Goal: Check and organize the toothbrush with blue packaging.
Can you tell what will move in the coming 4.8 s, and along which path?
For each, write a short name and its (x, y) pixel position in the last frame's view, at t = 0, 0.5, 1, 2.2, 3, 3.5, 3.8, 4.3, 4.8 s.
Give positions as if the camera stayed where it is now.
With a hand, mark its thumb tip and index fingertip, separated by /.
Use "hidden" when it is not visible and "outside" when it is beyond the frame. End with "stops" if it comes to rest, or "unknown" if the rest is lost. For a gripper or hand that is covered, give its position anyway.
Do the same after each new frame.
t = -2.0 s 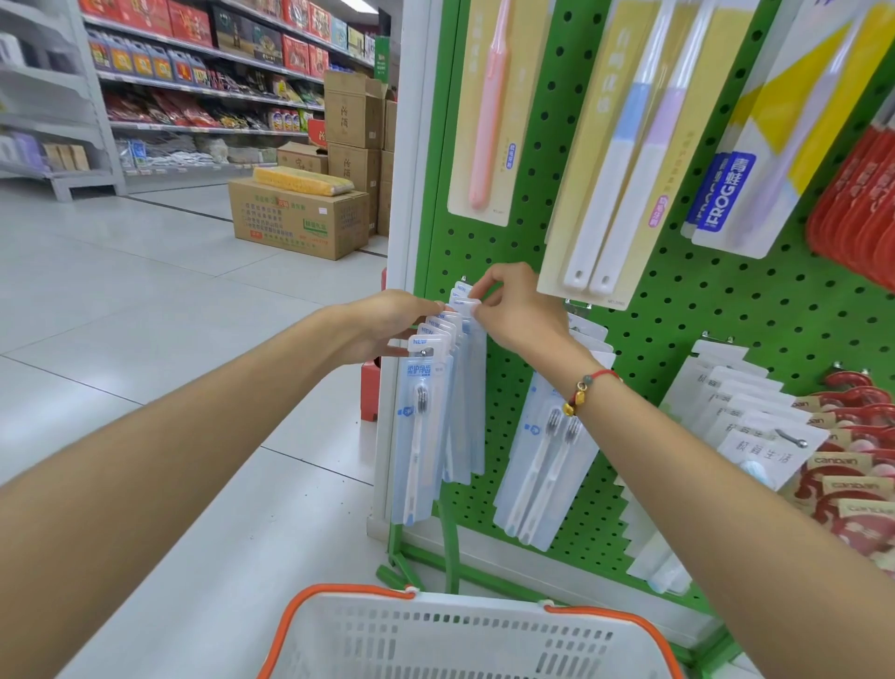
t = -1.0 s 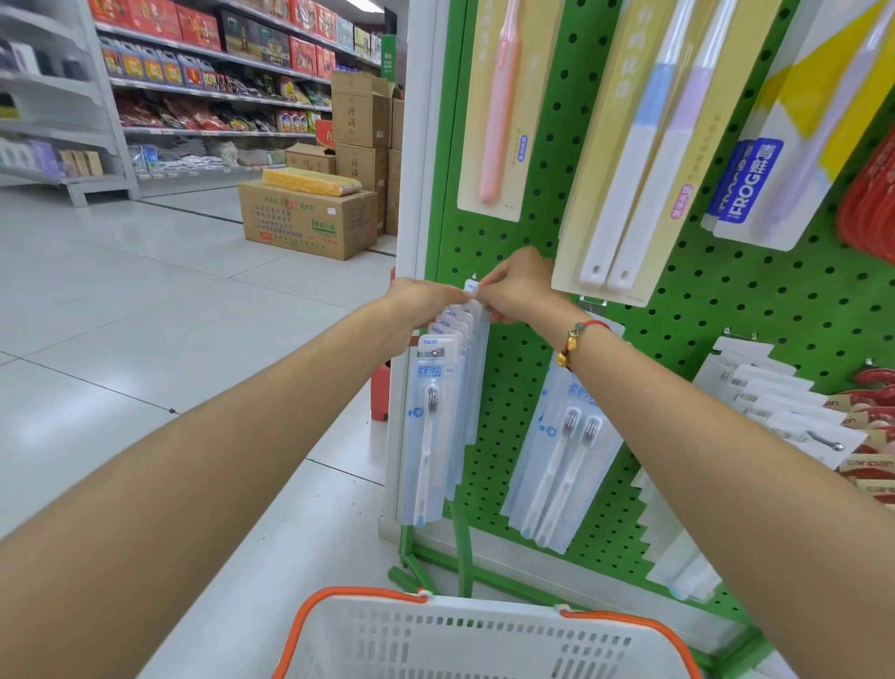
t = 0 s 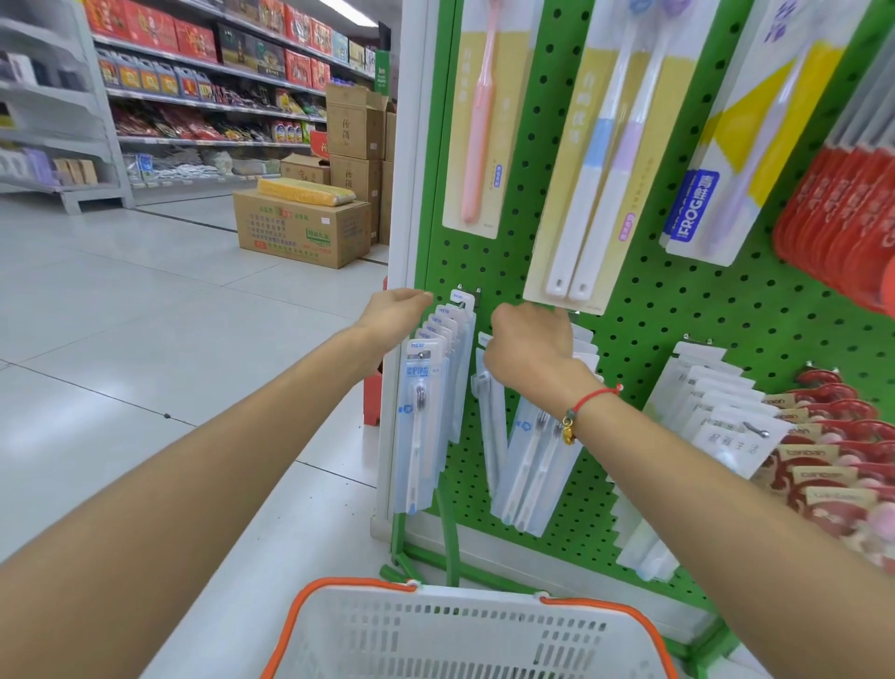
single toothbrush in light blue pack: (489, 417) (462, 490) (509, 619) (512, 625) (474, 553) (510, 615) (517, 626) (516, 596) (542, 603)
left hand: (431, 293)/(426, 293) (431, 405)/(446, 408) (478, 568)/(498, 553) (497, 550)/(496, 546) (442, 504)/(444, 490) (499, 555)/(495, 551) (511, 569)/(507, 561) (548, 620)/(529, 525) (524, 603)/(554, 568)
right hand: (510, 339)/(510, 345) (491, 420)/(501, 420) (564, 510)/(562, 517) (534, 540)/(538, 489) outside/(492, 530) (520, 579)/(526, 512) (538, 554)/(553, 554) (536, 545)/(557, 541) (516, 547)/(568, 529)

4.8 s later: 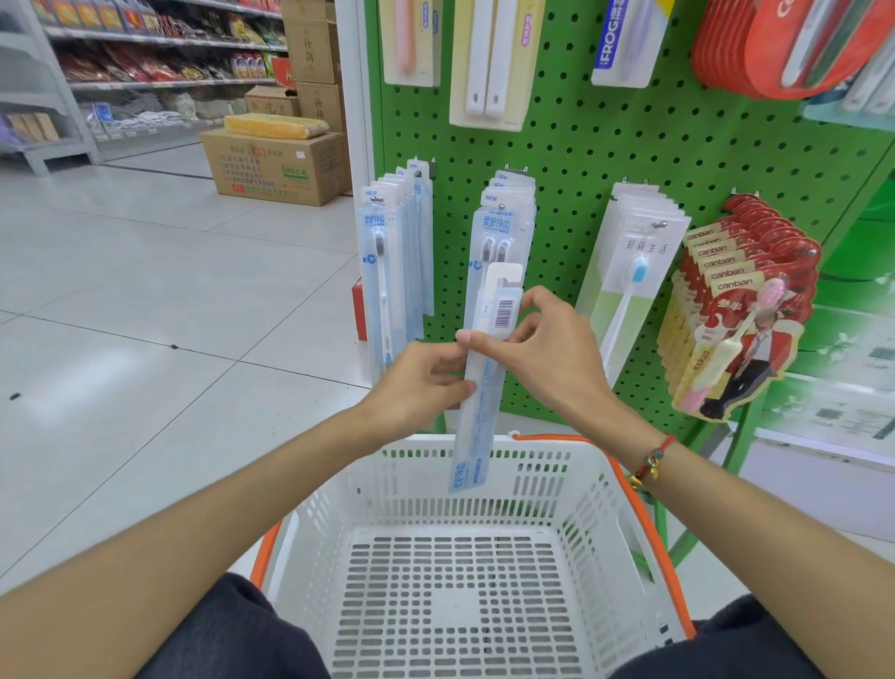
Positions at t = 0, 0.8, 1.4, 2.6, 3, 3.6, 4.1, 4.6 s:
single toothbrush in light blue pack: (484, 378) (482, 411) (468, 382) (454, 359) (452, 364) (416, 327) (416, 281) (426, 274)
left hand: (472, 383)/(496, 357) (473, 392)/(491, 372) (447, 366)/(460, 346) (437, 355)/(444, 333) (450, 331)/(443, 317) (443, 329)/(409, 284) (449, 279)/(411, 243) (348, 157)/(360, 141)
right hand: (457, 330)/(504, 321) (513, 297)/(510, 346) (474, 368)/(473, 374) (440, 411)/(458, 326) (441, 416)/(446, 339) (482, 297)/(468, 274) (436, 210)/(446, 181) (447, 198)/(438, 170)

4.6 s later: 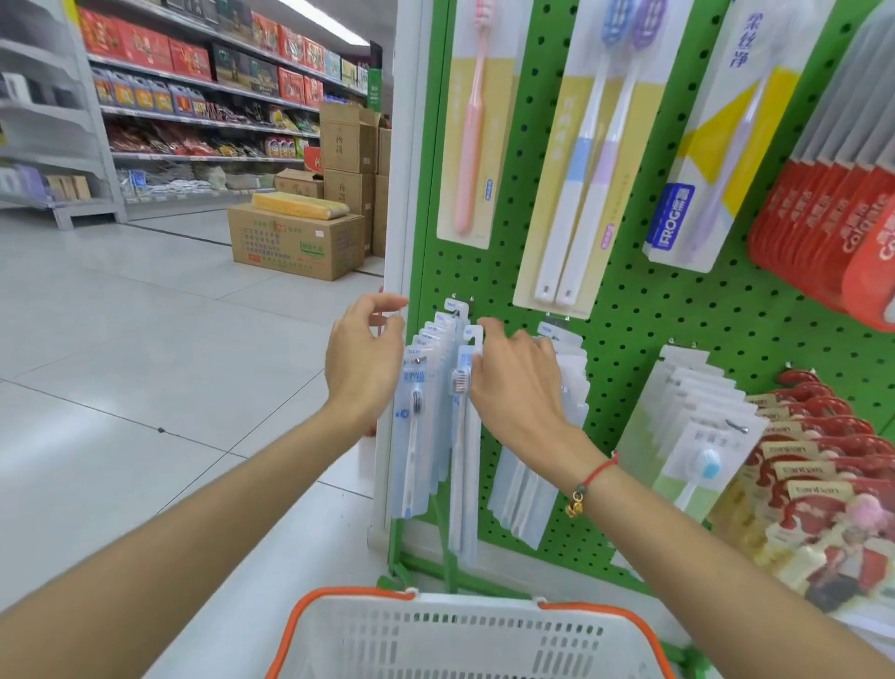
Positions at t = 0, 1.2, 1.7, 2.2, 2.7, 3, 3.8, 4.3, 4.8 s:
single toothbrush in light blue pack: (466, 441) (451, 384) hidden hidden hidden hidden hidden hidden hidden
single toothbrush in light blue pack: (457, 357) hidden (458, 381) (468, 395) (480, 434) (475, 462) (514, 589) (532, 617) (534, 624)
left hand: (394, 314)/(408, 299) (435, 313)/(436, 319) (451, 305)/(424, 305) (453, 307)/(433, 311) (437, 322)/(452, 307) (438, 393)/(460, 372) (520, 570)/(519, 577) (531, 559)/(530, 560) (530, 559)/(531, 560)
right hand: (495, 362)/(485, 328) (474, 322)/(456, 297) (469, 309)/(471, 313) (485, 318)/(491, 322) (498, 357)/(505, 371) (494, 400)/(503, 405) (580, 513)/(572, 514) (548, 554)/(565, 522) (565, 527)/(557, 513)

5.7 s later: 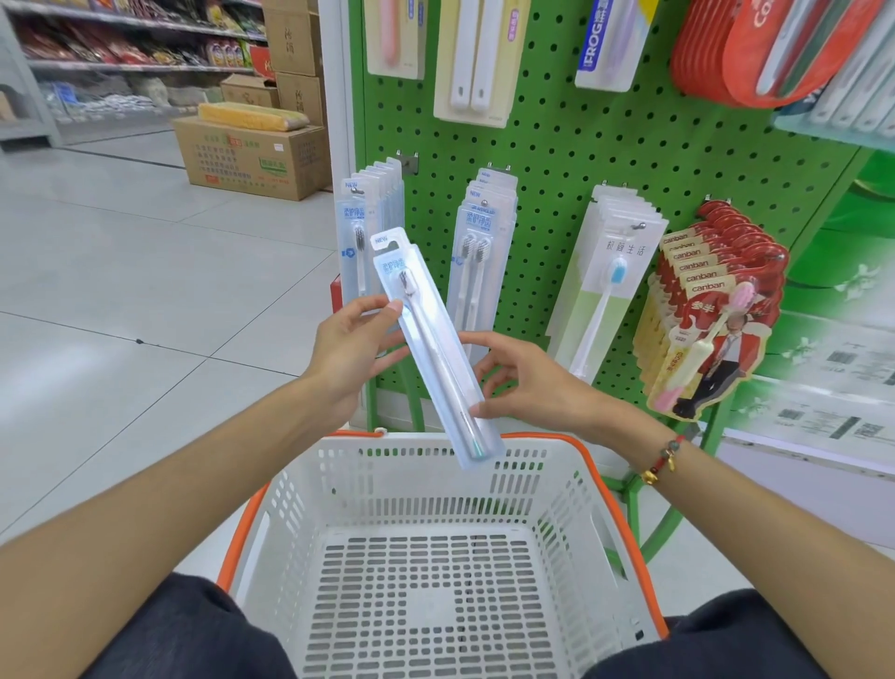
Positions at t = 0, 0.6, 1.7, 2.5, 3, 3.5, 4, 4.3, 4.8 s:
single toothbrush in light blue pack: (438, 350) (446, 329) (465, 387) (414, 309) (427, 314) (428, 336) (405, 336) (395, 304) (399, 246)
left hand: (400, 302)/(400, 299) (387, 304)/(393, 302) (454, 363)/(461, 363) (384, 306)/(383, 299) (402, 300)/(403, 291) (433, 315)/(429, 301) (427, 333)/(393, 304) (422, 311)/(386, 284) (324, 178)/(326, 175)
right hand: (469, 412)/(450, 334) (463, 366)/(465, 348) (509, 298)/(493, 310) (465, 376)/(447, 311) (436, 387)/(456, 332) (452, 406)/(429, 372) (434, 270)/(447, 247) (417, 239)/(415, 209) (424, 205)/(424, 164)

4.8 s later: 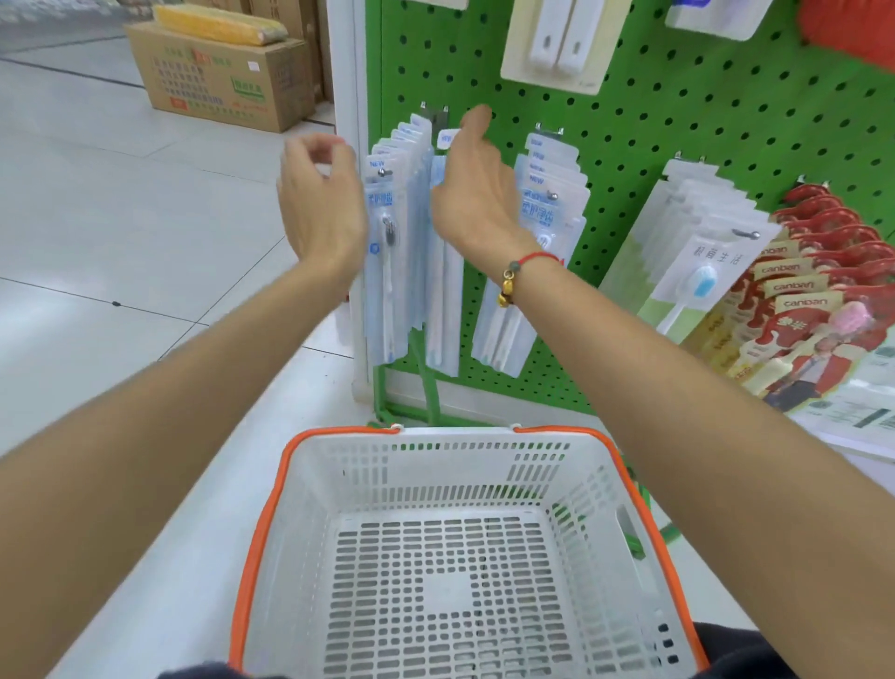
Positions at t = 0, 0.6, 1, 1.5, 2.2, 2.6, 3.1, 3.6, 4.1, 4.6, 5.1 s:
single toothbrush in light blue pack: (445, 256) (444, 205) (447, 207) (437, 210) stops
twin toothbrushes in light blue pack: (515, 294) (515, 294) (515, 294) (515, 294) (515, 294) (515, 294) (515, 294) (525, 286) (531, 309) (574, 493) (568, 506)
left hand: (337, 149)/(340, 145) (394, 109)/(420, 122) (391, 105)/(416, 125) (392, 102)/(417, 124) (405, 90)/(414, 123) (417, 80)/(438, 69) (495, 238)/(487, 208) (508, 232)/(501, 224) (517, 253)/(517, 253) (558, 398)/(572, 401) (547, 429)/(561, 429)
right hand: (463, 185)/(464, 129) (464, 131)/(450, 92) (449, 121)/(428, 94) (437, 130)/(424, 119) (449, 149)/(459, 106) (475, 177)/(476, 124) (570, 268)/(587, 247) (546, 243)/(566, 240) (562, 274)/(572, 263) (597, 398)/(596, 403) (571, 422)/(582, 434)

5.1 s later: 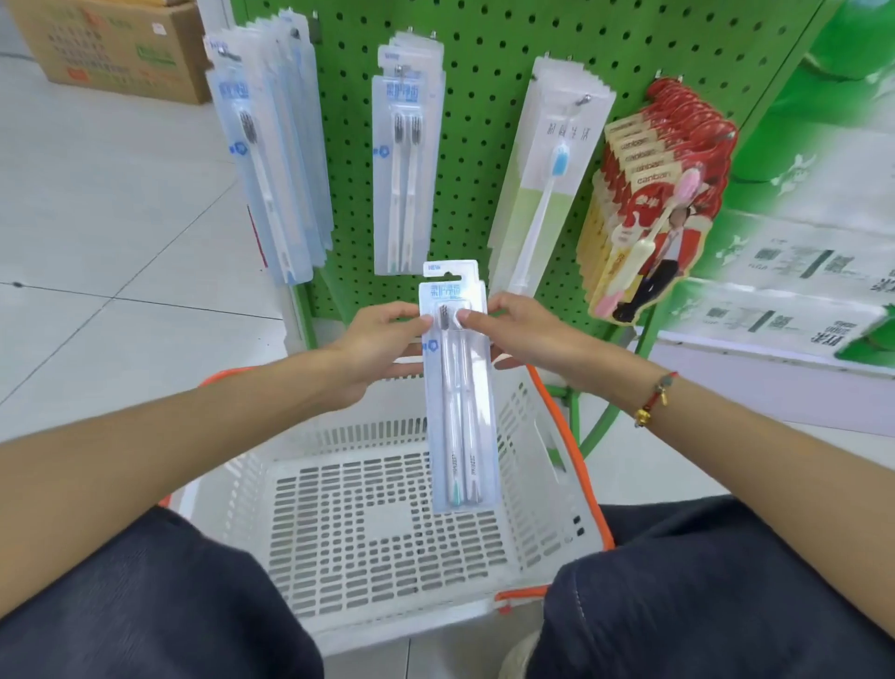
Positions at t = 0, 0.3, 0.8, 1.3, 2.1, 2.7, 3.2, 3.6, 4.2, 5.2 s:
twin toothbrushes in light blue pack: (460, 389) (449, 381) (456, 356) (444, 323) (456, 350) (460, 360) (460, 373) (451, 345) (421, 322) (400, 282)
left hand: (432, 317)/(447, 318) (433, 345)/(442, 338) (440, 325)/(448, 312) (417, 299)/(424, 290) (459, 298)/(462, 304) (447, 308)/(460, 300) (442, 316)/(466, 310) (415, 302)/(434, 293) (384, 291)/(397, 282) (453, 253)/(392, 196)
right hand: (451, 306)/(470, 324) (457, 298)/(467, 317) (464, 264)/(464, 293) (492, 383)/(478, 352) (444, 351)/(431, 289) (463, 268)/(474, 278) (477, 278)/(472, 289) (455, 363)/(452, 278) (454, 393)/(443, 293) (472, 224)/(457, 216)

